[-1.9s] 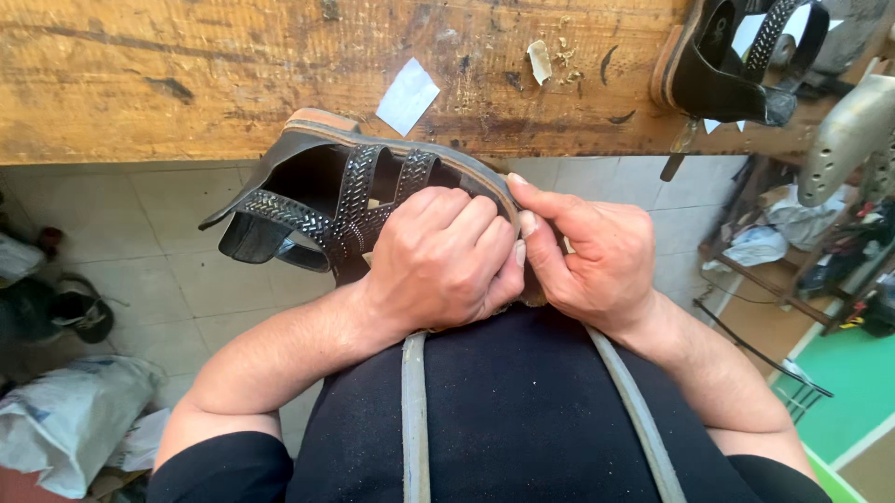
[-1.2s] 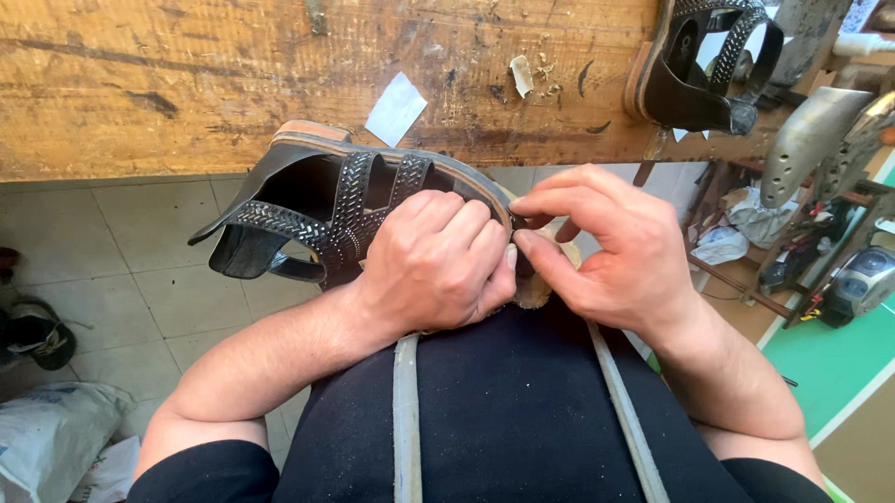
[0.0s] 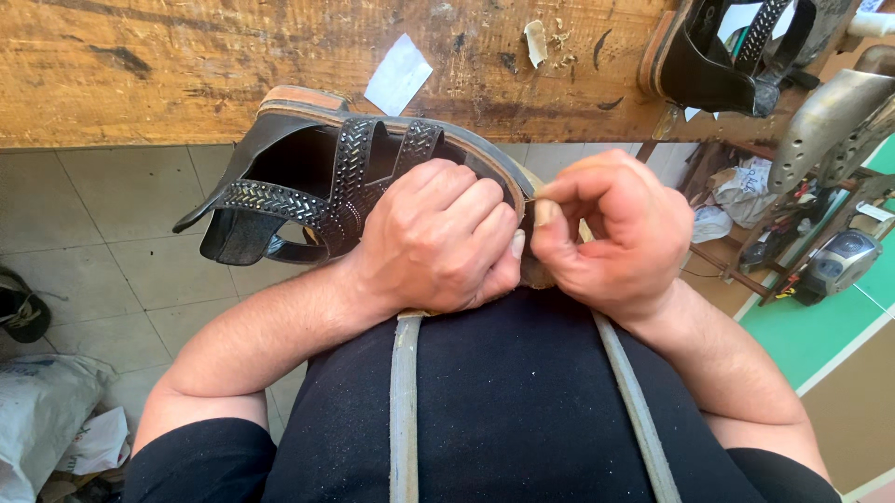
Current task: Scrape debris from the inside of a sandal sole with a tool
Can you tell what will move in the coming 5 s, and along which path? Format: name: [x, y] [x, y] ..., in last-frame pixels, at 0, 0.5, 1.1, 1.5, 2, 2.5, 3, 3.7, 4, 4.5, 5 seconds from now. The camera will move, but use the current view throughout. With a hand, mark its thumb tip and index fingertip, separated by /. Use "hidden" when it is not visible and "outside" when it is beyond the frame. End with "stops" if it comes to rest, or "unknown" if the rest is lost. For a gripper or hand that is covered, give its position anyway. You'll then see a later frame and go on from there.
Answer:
black sandal with woven straps: [350, 182] [353, 184] [356, 185] [355, 183] [395, 191] [381, 228] [380, 242] [493, 219] [492, 208] [435, 169] [472, 180]
left hand: [522, 225]/[482, 240] [526, 225]/[481, 237] [531, 224]/[487, 234] [567, 246]/[500, 225] [531, 344]/[490, 282] [508, 297]/[490, 263] [605, 330]/[525, 185] [582, 273]/[564, 123] [555, 260]/[541, 177] [538, 237]/[546, 163] [449, 191]/[488, 121]
right hand: [545, 194]/[552, 194] [603, 167]/[586, 198] [548, 178]/[531, 174] [556, 210]/[526, 151] [555, 293]/[546, 254] [565, 282]/[556, 264] [568, 271]/[570, 230] [584, 204]/[579, 153] [589, 154]/[584, 98] [609, 156]/[614, 91] [584, 174]/[569, 120]

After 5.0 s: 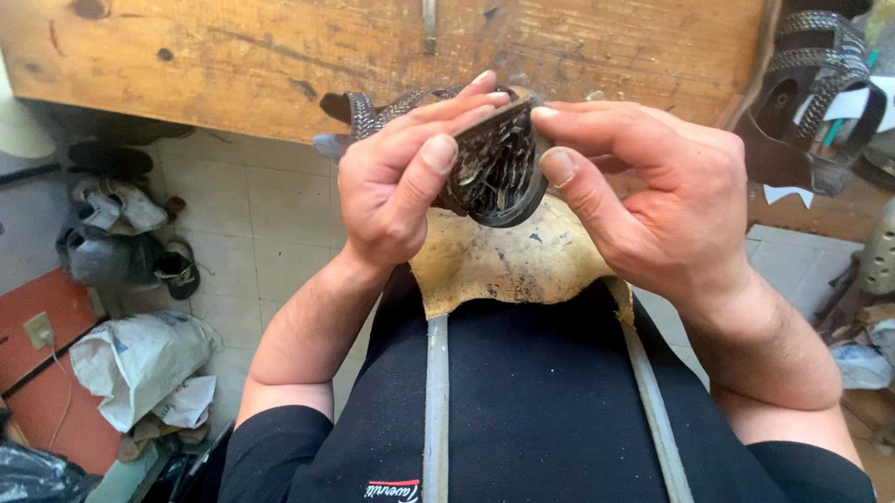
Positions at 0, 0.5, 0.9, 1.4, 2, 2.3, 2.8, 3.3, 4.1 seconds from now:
black sandal with woven straps: [468, 147] [454, 144] [456, 144] [461, 130] [444, 108] [441, 116] [446, 135] [465, 137] [460, 140]
left hand: [447, 145]/[486, 112] [435, 117]/[475, 104] [524, 144]/[502, 168] [461, 139]/[504, 144] [437, 149]/[468, 151] [446, 154]/[453, 177] [445, 183]/[431, 208] [391, 265]/[395, 250] [365, 155]/[375, 150]
right hand: [548, 154]/[546, 121] [514, 183]/[547, 102] [543, 156]/[554, 150] [559, 140]/[555, 150] [541, 157]/[526, 154] [529, 173]/[515, 167] [505, 204]/[492, 189] [554, 153]/[541, 146] [548, 182]/[540, 177]

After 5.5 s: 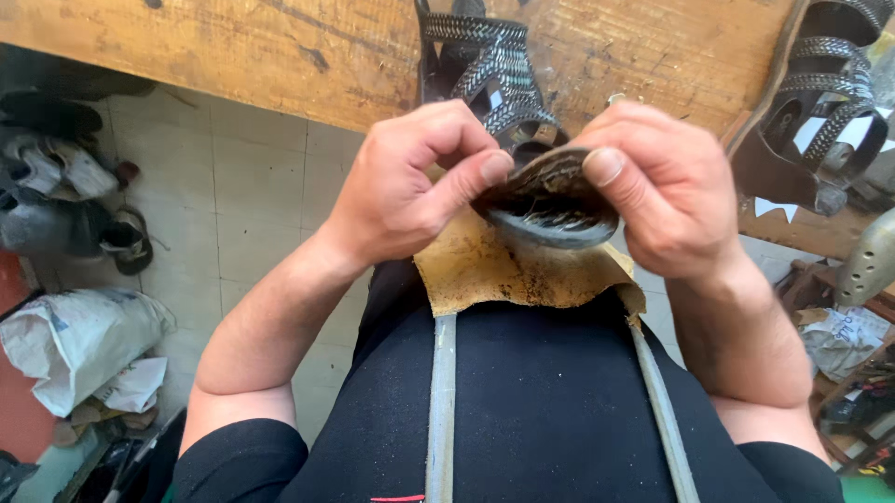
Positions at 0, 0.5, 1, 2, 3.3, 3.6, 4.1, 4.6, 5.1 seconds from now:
black sandal with woven straps: [510, 126] [500, 108] [491, 108] [488, 126] [473, 143] [470, 142] [460, 141] [469, 147] [486, 136]
left hand: [505, 159]/[488, 174] [471, 153]/[476, 142] [515, 154]/[494, 135] [486, 173]/[501, 163] [482, 192]/[488, 190] [481, 189]/[478, 196] [472, 189]/[484, 188] [482, 228]/[467, 212] [507, 295]/[449, 189]
right hand: [594, 154]/[559, 162] [581, 96]/[564, 128] [542, 139]/[523, 152] [534, 158]/[526, 181] [522, 188]/[513, 193] [516, 187]/[512, 196] [533, 189]/[521, 188] [571, 199]/[542, 198] [546, 219]/[537, 188]

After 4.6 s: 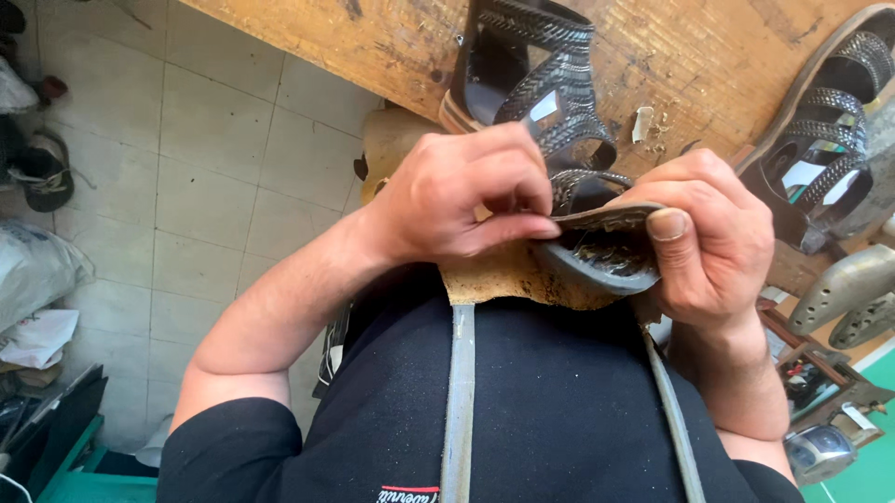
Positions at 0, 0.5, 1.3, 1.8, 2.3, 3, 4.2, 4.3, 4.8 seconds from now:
black sandal with woven straps: [552, 140] [584, 132] [668, 221] [585, 166] [534, 122] [489, 145] [482, 202] [479, 201] [467, 210]
left hand: [560, 232]/[538, 210] [565, 303]/[549, 186] [629, 257]/[642, 33] [550, 158]/[573, 79] [424, 63]/[482, 48] [482, 211]/[468, 132] [522, 258]/[476, 216] [514, 246]/[469, 238] [521, 219]/[470, 266]
right hand: [664, 215]/[606, 206] [641, 233]/[615, 196] [782, 172]/[766, 97] unknown

